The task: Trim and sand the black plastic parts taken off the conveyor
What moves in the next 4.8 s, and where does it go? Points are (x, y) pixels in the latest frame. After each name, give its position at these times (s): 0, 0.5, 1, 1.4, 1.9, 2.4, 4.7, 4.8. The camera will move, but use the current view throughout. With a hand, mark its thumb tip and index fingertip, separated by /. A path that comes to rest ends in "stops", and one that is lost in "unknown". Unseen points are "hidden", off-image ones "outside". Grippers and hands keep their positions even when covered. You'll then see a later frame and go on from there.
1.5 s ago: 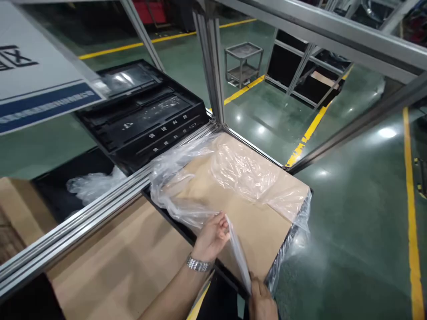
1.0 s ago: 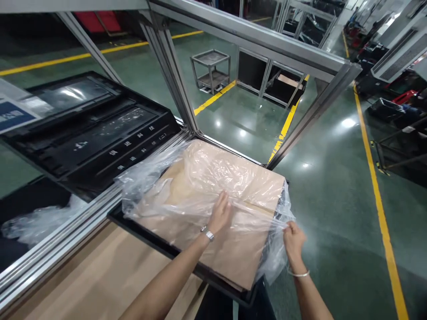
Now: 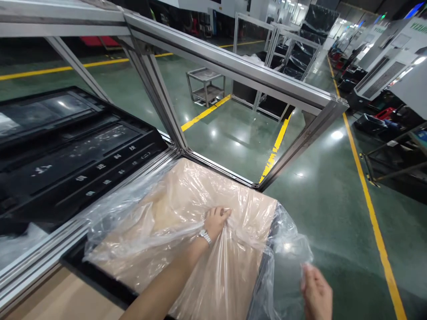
clear plastic liner bag: (204, 231) (197, 229) (200, 226) (202, 227) (197, 233) (197, 223) (191, 221) (191, 222)
left hand: (223, 217)/(232, 210) (220, 212)/(221, 206) (154, 192)/(158, 191) (203, 215)/(206, 209) (176, 259)/(184, 241) (191, 213)/(192, 213) (199, 210)/(194, 205) unknown
right hand: (304, 266)/(299, 268) (212, 225)/(209, 232) (213, 225)/(213, 232) (209, 257)/(209, 263) (204, 228)/(194, 222) (198, 202)/(197, 209) (200, 204)/(192, 207) (198, 204)/(194, 208)

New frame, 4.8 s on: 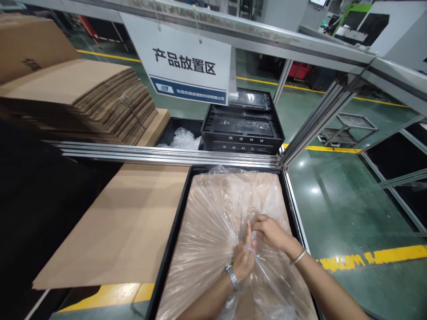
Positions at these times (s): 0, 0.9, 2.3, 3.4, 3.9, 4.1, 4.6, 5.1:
right hand: (258, 233)/(252, 232) (267, 253)/(255, 247) (253, 243)/(252, 249) (258, 249)/(253, 251) (256, 237)/(250, 234) (255, 236)/(247, 235) (253, 236)/(251, 239) (256, 231)/(253, 236)

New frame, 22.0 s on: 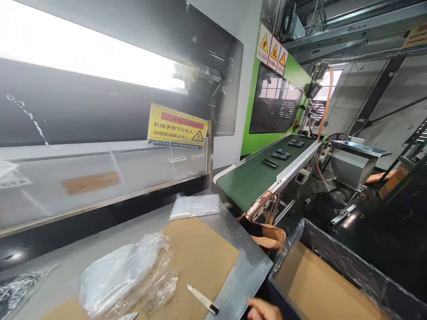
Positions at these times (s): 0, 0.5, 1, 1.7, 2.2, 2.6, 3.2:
black plastic part: (270, 164) (270, 164) (245, 219) outside outside outside outside
beige sanding block: hidden hidden (169, 303) outside outside outside (146, 311)

